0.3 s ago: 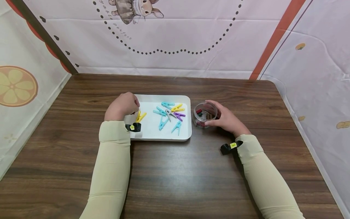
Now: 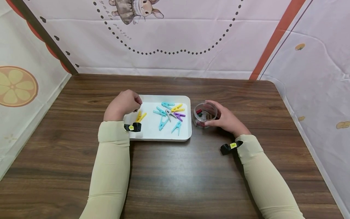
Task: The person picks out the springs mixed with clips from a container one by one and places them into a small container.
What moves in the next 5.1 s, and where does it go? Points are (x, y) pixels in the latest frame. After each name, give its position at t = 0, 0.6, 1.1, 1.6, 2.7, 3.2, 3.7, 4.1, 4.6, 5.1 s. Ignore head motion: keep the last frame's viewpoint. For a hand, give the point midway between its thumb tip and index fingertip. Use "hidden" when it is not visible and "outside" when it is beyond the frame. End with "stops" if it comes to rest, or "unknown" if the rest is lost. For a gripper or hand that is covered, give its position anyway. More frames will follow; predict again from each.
small dark red spring: hidden (142, 103) (149, 101) (155, 100) (163, 100) (170, 101) (176, 103) (180, 103) (185, 105) (189, 107)
left hand: (136, 106) (140, 102) (146, 101) (153, 101) (161, 100) (169, 102) (175, 103) (179, 104) (183, 105) (188, 107)

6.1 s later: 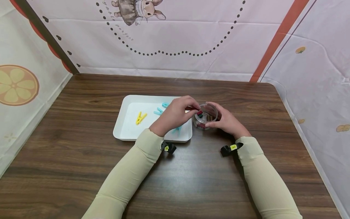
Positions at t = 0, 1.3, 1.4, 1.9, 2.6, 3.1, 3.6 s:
left hand: (197, 111) (202, 116) (202, 116) (201, 117) (203, 119) (201, 116) (189, 105)

